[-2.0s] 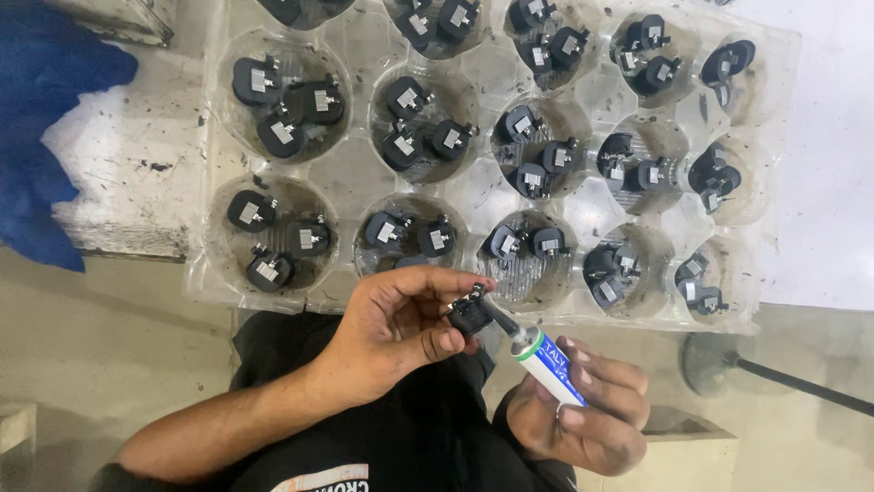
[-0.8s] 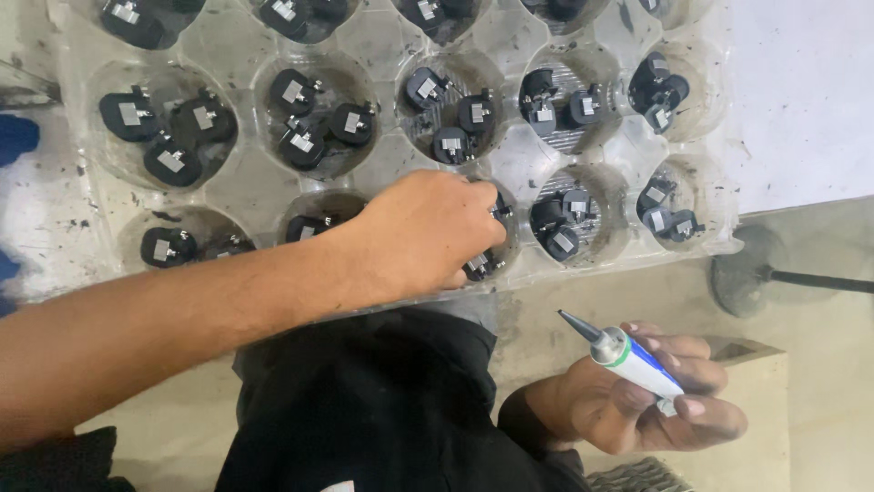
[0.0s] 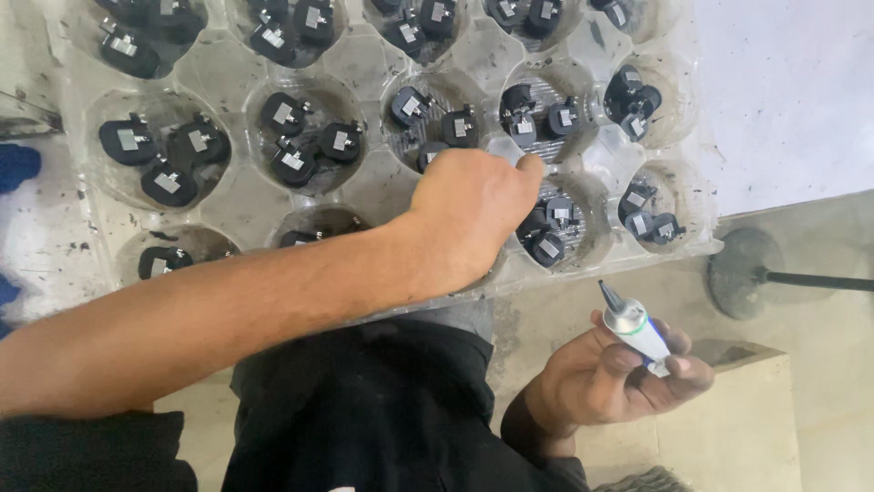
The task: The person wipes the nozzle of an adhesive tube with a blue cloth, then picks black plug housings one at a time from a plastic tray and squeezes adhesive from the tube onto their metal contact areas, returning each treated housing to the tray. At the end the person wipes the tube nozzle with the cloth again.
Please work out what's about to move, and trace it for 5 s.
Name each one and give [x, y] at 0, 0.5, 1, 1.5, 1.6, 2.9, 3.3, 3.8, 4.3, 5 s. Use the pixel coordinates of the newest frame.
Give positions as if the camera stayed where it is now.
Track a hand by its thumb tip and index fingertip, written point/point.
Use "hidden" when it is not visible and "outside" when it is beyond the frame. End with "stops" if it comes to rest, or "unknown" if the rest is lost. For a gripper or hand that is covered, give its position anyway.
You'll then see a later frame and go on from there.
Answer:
white and blue adhesive tube: [636, 331] [692, 348] [638, 356] [615, 338] [612, 334] [648, 390] [635, 282] outside outside outside
black plug housing: [442, 299] [574, 260] stops
black plug housing: hidden [546, 320] [518, 286] [511, 260] [509, 256] [542, 344] [518, 240] [665, 169] [782, 98] outside
black plug housing: [518, 100] [518, 100] [518, 100] [518, 100] [518, 100] [518, 100] [518, 100] [518, 100] [518, 100] [572, 43]
left hand: [493, 219]/[511, 185] [551, 344]/[563, 239] [513, 318]/[525, 252] [515, 302]/[520, 225] [517, 306]/[522, 231] [546, 373]/[548, 303] [508, 267]/[518, 215] [689, 226]/[659, 152] [839, 165]/[718, 85] outside
right hand: [643, 353]/[688, 360] [689, 358]/[750, 364] [645, 368]/[715, 396] [619, 358]/[656, 390] [619, 365]/[656, 397] [652, 388]/[688, 423] [643, 289]/[691, 317] outside outside outside

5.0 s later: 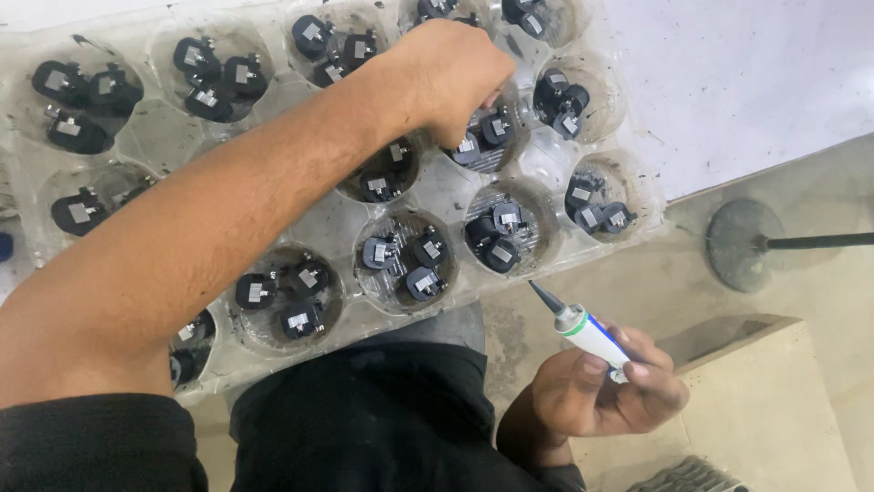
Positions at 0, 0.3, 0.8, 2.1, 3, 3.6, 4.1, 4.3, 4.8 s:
white and blue adhesive tube: [591, 336] [585, 325] [470, 250] [397, 230] [392, 204] [425, 199] [583, 277] [601, 271] [639, 218]
black plug housing: [425, 144] [433, 100] [330, 223] [290, 180] [301, 189] [277, 178] outside [454, 5] outside
black plug housing: [464, 148] [464, 148] [464, 148] [464, 148] [464, 148] [464, 148] [464, 148] [464, 148] [413, 154]
left hand: [441, 126]/[473, 101] [438, 125]/[468, 82] [332, 232]/[312, 165] [266, 203]/[241, 106] [278, 211]/[293, 149] [270, 206]/[286, 138] outside outside [480, 35]/outside
right hand: [597, 358]/[636, 367] [594, 345]/[631, 353] [473, 263]/[523, 267] [401, 229]/[429, 251] [396, 201]/[438, 232] [433, 193]/[493, 217] [589, 285]/[650, 320] [616, 277]/[675, 304] [650, 226]/[709, 248]

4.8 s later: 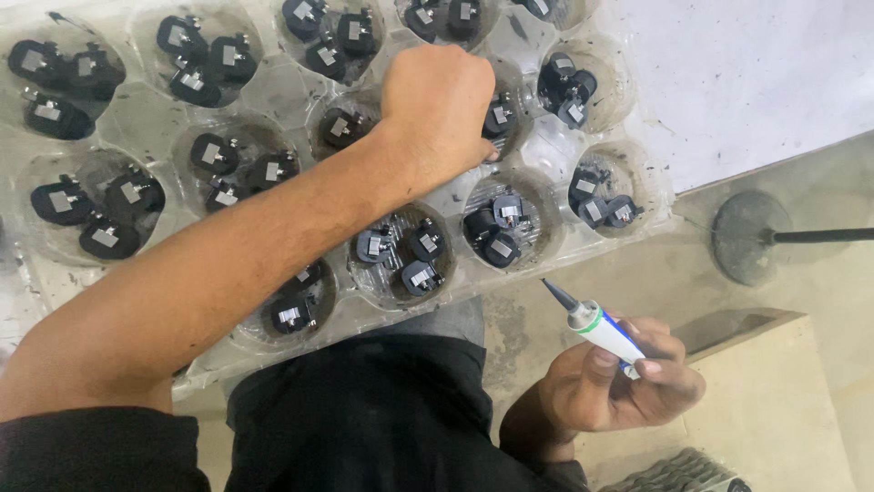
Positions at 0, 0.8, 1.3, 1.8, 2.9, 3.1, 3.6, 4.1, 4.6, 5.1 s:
white and blue adhesive tube: [604, 333] [496, 305] [416, 281] [416, 271] [412, 334] [414, 333] [422, 320] [612, 370] [639, 349] [638, 354]
black plug housing: [468, 88] [471, 44] stops
black plug housing: [419, 184] [332, 277] [288, 228] [304, 215] [350, 304] [350, 301] [347, 294] [447, 149] [451, 111] [454, 83]
black plug housing: [507, 210] [507, 210] [507, 210] [507, 210] [507, 210] [507, 210] [507, 210] [507, 210] [507, 210] [454, 242]
left hand: [485, 154]/[458, 116] [351, 312]/[335, 226] [285, 241]/[249, 165] [290, 241]/[268, 159] [317, 334]/[329, 267] [306, 332]/[325, 268] [299, 322]/[323, 264] [441, 183]/[424, 134] [500, 136]/[445, 86] [519, 204]/[519, 189]
right hand: [610, 344]/[652, 361] [497, 314]/[547, 321] [417, 279]/[462, 306] [425, 269]/[450, 296] [415, 330]/[462, 367] [413, 330]/[457, 364] [429, 320]/[467, 351] [617, 378]/[666, 409] [647, 363]/[693, 391] [643, 373]/[686, 394]

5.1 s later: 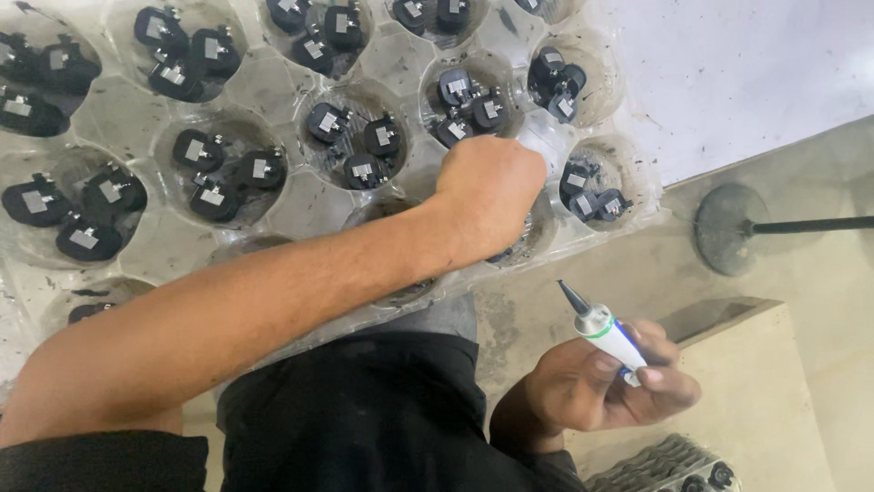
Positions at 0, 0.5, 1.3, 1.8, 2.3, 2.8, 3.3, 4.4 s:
white and blue adhesive tube: [610, 339] [533, 315] [371, 300] [353, 314] [363, 321] [349, 304] [326, 295] [567, 360]
black plug housing: [461, 225] [383, 287] [267, 264] [275, 272] [285, 276] [273, 271] [291, 281] [388, 241]
left hand: [509, 211]/[509, 198] [363, 319]/[394, 257] [229, 274]/[196, 213] [234, 296]/[204, 222] [249, 302]/[218, 229] [229, 295]/[202, 225] [212, 306]/[225, 241] [350, 277]/[363, 213]
right hand: [615, 355]/[650, 370] [541, 322]/[577, 331] [371, 295]/[417, 321] [358, 311]/[380, 335] [366, 314]/[387, 347] [351, 297]/[398, 322] [332, 286]/[366, 321] [576, 366]/[619, 395]

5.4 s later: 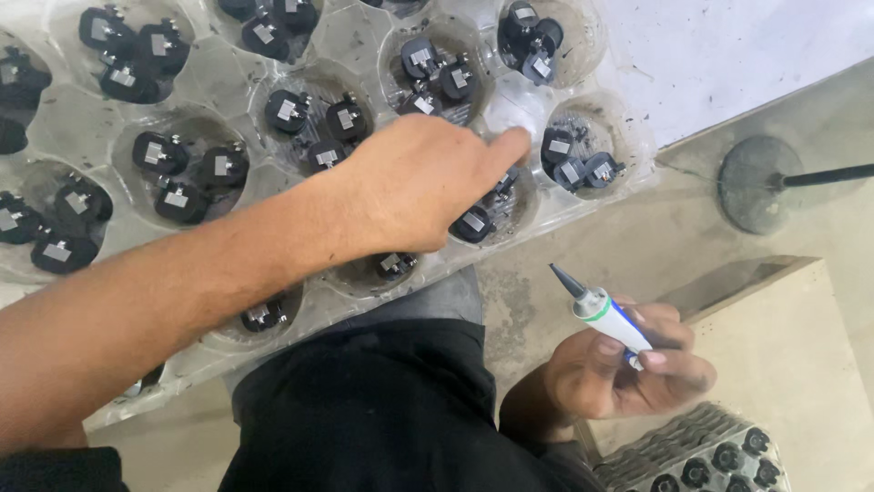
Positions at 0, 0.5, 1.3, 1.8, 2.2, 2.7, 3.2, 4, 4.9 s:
white and blue adhesive tube: [612, 321] [584, 304] [338, 332] [288, 315] [283, 307] [270, 326] [287, 341] [365, 329] [624, 364]
black plug housing: [500, 179] [496, 155] stops
black plug housing: hidden hidden [202, 291] [204, 267] [207, 261] [206, 271] [249, 311] [270, 317] [456, 196]
left hand: [437, 205]/[503, 143] [418, 220]/[466, 134] [171, 312]/[134, 259] [171, 293]/[127, 232] [169, 293]/[131, 224] [175, 307]/[133, 237] [196, 349]/[210, 276] [233, 353]/[228, 278] [440, 229]/[431, 195]
right hand: [614, 331]/[656, 351] [587, 321]/[625, 331] [336, 331]/[383, 359] [289, 309]/[316, 339] [286, 303]/[308, 336] [271, 315]/[300, 352] [284, 337]/[330, 368] [364, 326]/[424, 354] [625, 381]/[664, 397]

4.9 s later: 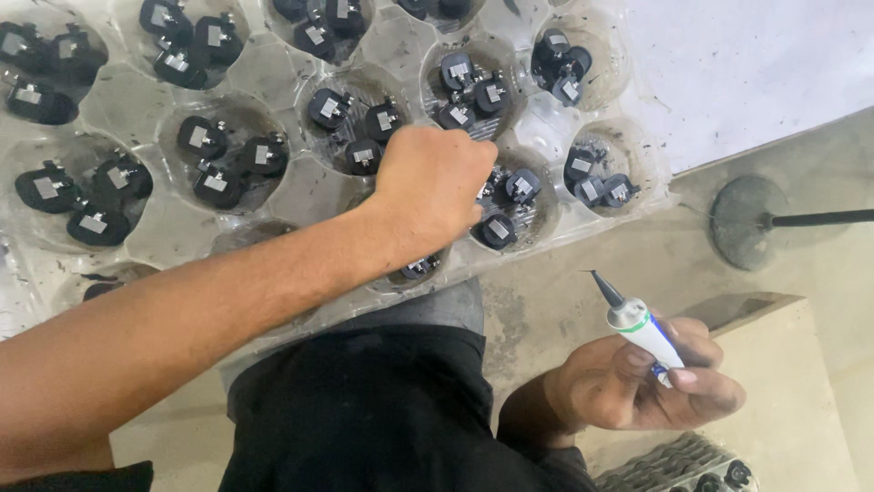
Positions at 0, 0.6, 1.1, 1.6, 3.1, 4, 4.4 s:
white and blue adhesive tube: [646, 335] [659, 333] [574, 308] [460, 309] [416, 269] [410, 261] [434, 269]
black plug housing: [485, 184] [490, 166] [494, 151] stops
black plug housing: [497, 231] [452, 265] [398, 307] [316, 264] [279, 222] [309, 245] [321, 259]
left hand: [471, 211]/[467, 178] [515, 237]/[514, 200] [421, 341]/[409, 258] [328, 281]/[308, 221] [298, 252]/[273, 180] [304, 274]/[317, 212] [313, 289]/[322, 226]
right hand: [649, 347]/[681, 367] [664, 350]/[697, 370] [574, 317]/[621, 331] [458, 300]/[514, 319] [421, 251]/[458, 287] [415, 246]/[450, 286] [428, 257]/[482, 287]

